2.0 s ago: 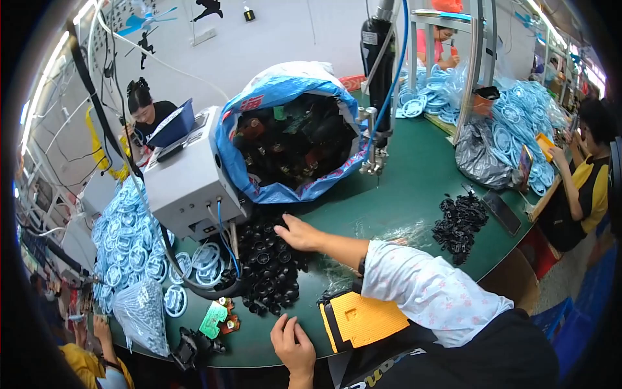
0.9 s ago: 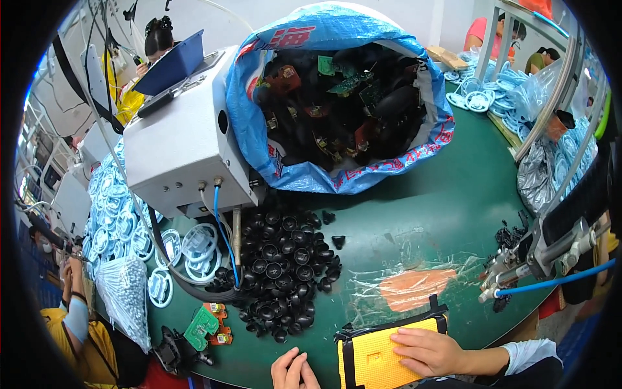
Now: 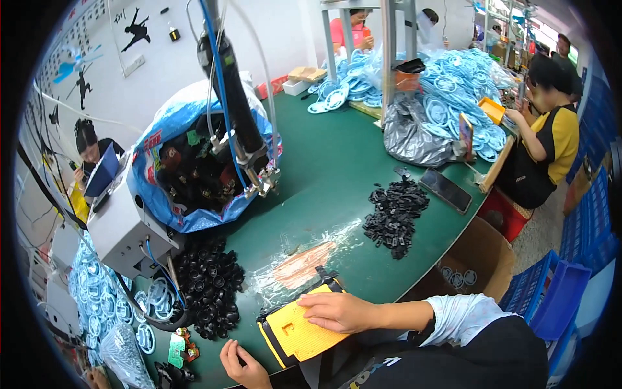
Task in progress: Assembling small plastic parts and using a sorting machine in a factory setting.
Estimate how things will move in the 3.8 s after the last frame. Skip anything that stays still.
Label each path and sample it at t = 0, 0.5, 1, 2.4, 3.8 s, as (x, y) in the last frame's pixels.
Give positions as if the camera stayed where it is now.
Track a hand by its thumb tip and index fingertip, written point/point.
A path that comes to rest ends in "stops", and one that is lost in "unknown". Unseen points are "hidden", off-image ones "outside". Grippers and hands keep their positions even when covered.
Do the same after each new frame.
right hand: (315, 321)/(310, 315) (399, 204)/(397, 200) (400, 174)/(405, 163) (389, 180)/(382, 175) (396, 197)/(397, 197)

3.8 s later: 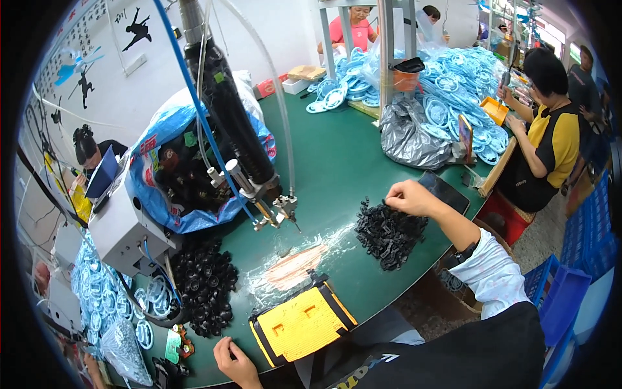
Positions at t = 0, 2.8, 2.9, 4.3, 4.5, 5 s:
bunch of black game controller shells: hidden hidden hidden (453, 295) (379, 315) (185, 334)
left hand: (231, 344)/(230, 339) (230, 346)/(226, 337) (232, 346)/(230, 336) (404, 296)/(427, 273) (340, 310)/(360, 290) (192, 299)/(203, 287)
right hand: (390, 202)/(390, 202) (533, 189)/(522, 182) (558, 191)/(546, 183) (479, 285)/(440, 309) (410, 243)/(363, 289) (211, 287)/(189, 306)

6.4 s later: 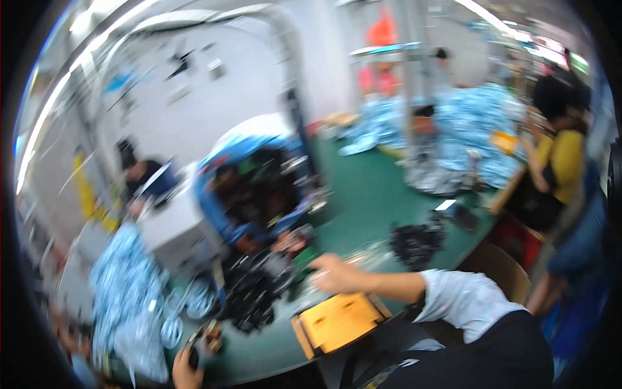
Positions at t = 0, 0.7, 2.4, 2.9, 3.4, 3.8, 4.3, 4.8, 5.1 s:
black controller shell with green circuit board: (201, 342) (445, 281) (608, 219) (601, 205) (593, 192) (586, 181) hidden hidden hidden
left hand: (199, 367)/(190, 346) (383, 312)/(417, 286) (375, 305)/(395, 288) (318, 244)/(283, 214) (324, 324)/(310, 288) (250, 336)/(238, 319) (257, 329)/(246, 314) (239, 343)/(218, 335) (245, 345)/(219, 340)
right hand: (319, 284)/(313, 262) (430, 255)/(385, 264) unknown

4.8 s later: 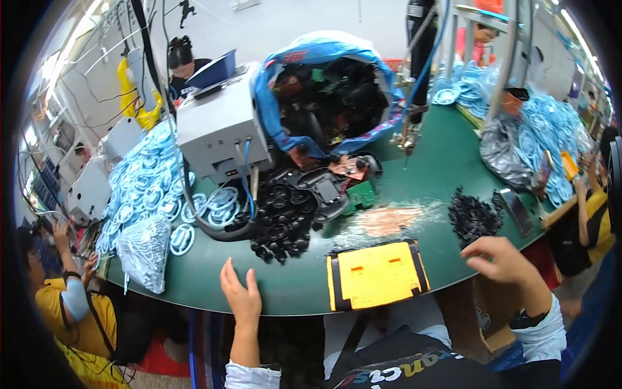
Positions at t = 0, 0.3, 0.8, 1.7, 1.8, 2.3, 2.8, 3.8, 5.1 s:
stack of light blue plastic wheels: (223, 206) (223, 206) (223, 206) (217, 204) (223, 208) (208, 211) (196, 195) stops
left hand: (251, 273)/(230, 260) (257, 278)/(229, 265) (261, 284)/(236, 271) (228, 216)/(225, 206) (228, 213)/(225, 202) (236, 221)/(227, 214) (195, 254)/(193, 248) (257, 189)/(271, 206) (264, 225)/(247, 226)
right hand: (471, 263)/(468, 254) (394, 277)/(392, 268) (394, 281)/(392, 275) (391, 268)/(397, 273) (392, 270)/(397, 274) (394, 267)/(400, 270) (393, 267)/(400, 271) (390, 262)/(400, 269) (387, 257)/(396, 265)

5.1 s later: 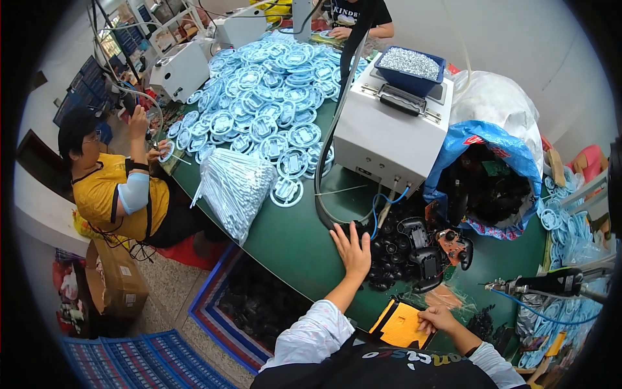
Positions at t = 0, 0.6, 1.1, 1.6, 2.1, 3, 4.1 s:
blue tray of screws: (410, 68) (410, 68) (410, 68) (406, 71) (427, 75) (507, 111) (465, 102)
left hand: (367, 236)/(352, 223) (292, 263)/(286, 254) (317, 246)/(315, 238) (312, 203)/(315, 195) (380, 109)/(385, 104) (424, 65)/(425, 55) (433, 84)/(440, 81)
right hand: (422, 314)/(421, 322) (429, 253)/(425, 249) (444, 72)/(442, 85) (435, 75)/(431, 79) (454, 91)/(449, 93) (534, 150)/(527, 144) (498, 69)/(475, 77)

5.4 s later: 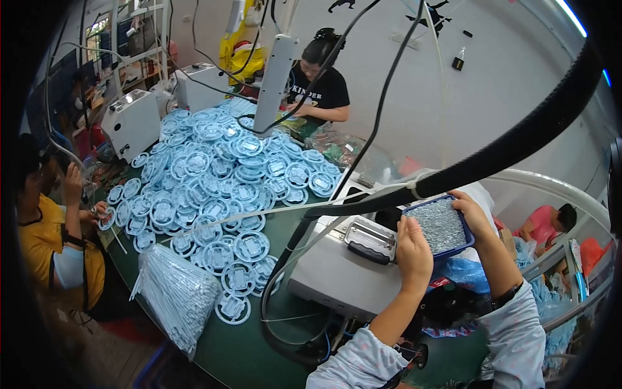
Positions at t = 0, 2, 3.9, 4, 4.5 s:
blue tray of screws: (437, 227) (434, 225) (419, 232) (417, 232) (423, 243)
left hand: (412, 218)/(414, 217) (402, 223)/(390, 221) (379, 176)/(390, 181) (379, 176)/(389, 181) (407, 221)/(420, 224)
right hand: (454, 203)/(446, 190) (445, 187)/(438, 186) (447, 200)/(436, 205) (444, 203)/(434, 206) (446, 216)/(435, 207)

